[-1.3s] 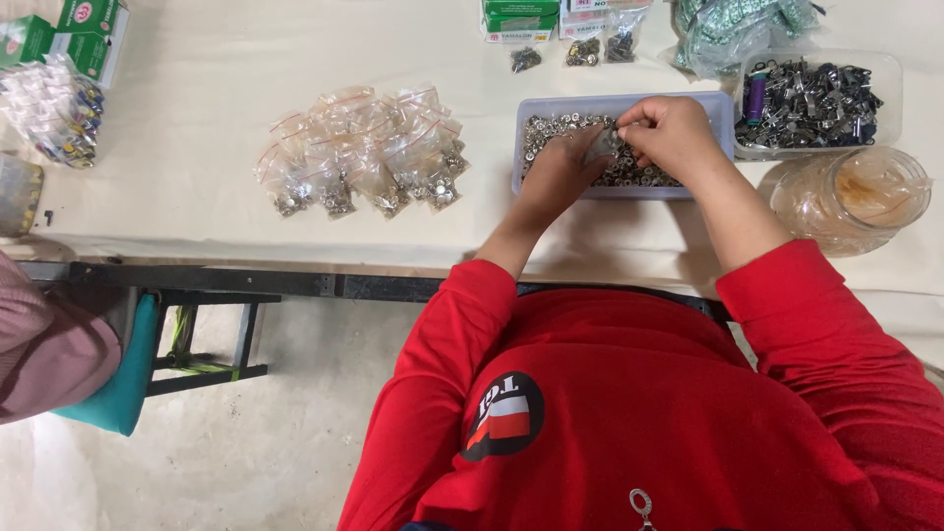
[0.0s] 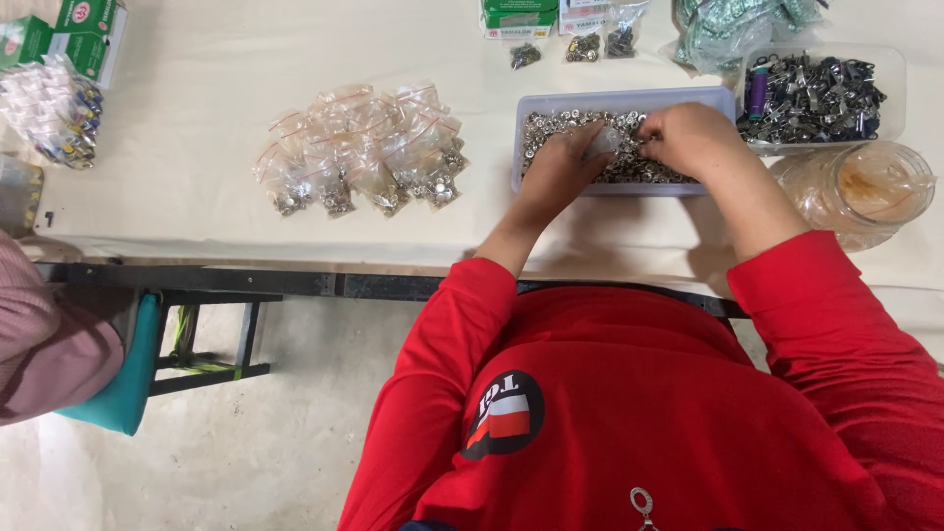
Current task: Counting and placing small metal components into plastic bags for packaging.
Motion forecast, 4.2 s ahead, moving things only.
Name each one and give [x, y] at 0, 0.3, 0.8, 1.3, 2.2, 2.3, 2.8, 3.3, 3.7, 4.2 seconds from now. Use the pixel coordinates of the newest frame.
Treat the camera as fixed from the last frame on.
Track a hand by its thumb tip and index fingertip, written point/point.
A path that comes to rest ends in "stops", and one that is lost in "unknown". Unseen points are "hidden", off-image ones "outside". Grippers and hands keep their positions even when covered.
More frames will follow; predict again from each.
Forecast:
small clear zip bag: [603, 142] [605, 141] [602, 142] [603, 140] [604, 141] [606, 141] [602, 143] [610, 122] [622, 139] [596, 190]
left hand: [609, 152]/[603, 116] [609, 154]/[605, 116] [611, 159]/[606, 123] [611, 156]/[606, 123] [610, 157]/[602, 123] [610, 157]/[604, 127] [609, 159]/[600, 122] [591, 122]/[593, 95] [598, 150]/[637, 114] [597, 196]/[604, 183]
right hand: [645, 147]/[644, 138] [649, 169]/[639, 161] [621, 132]/[613, 127] [622, 132]/[615, 127] [641, 118]/[635, 110] [631, 126]/[620, 122] [636, 134]/[610, 133] [640, 114]/[635, 88] [636, 116]/[644, 114] [602, 183]/[612, 173]

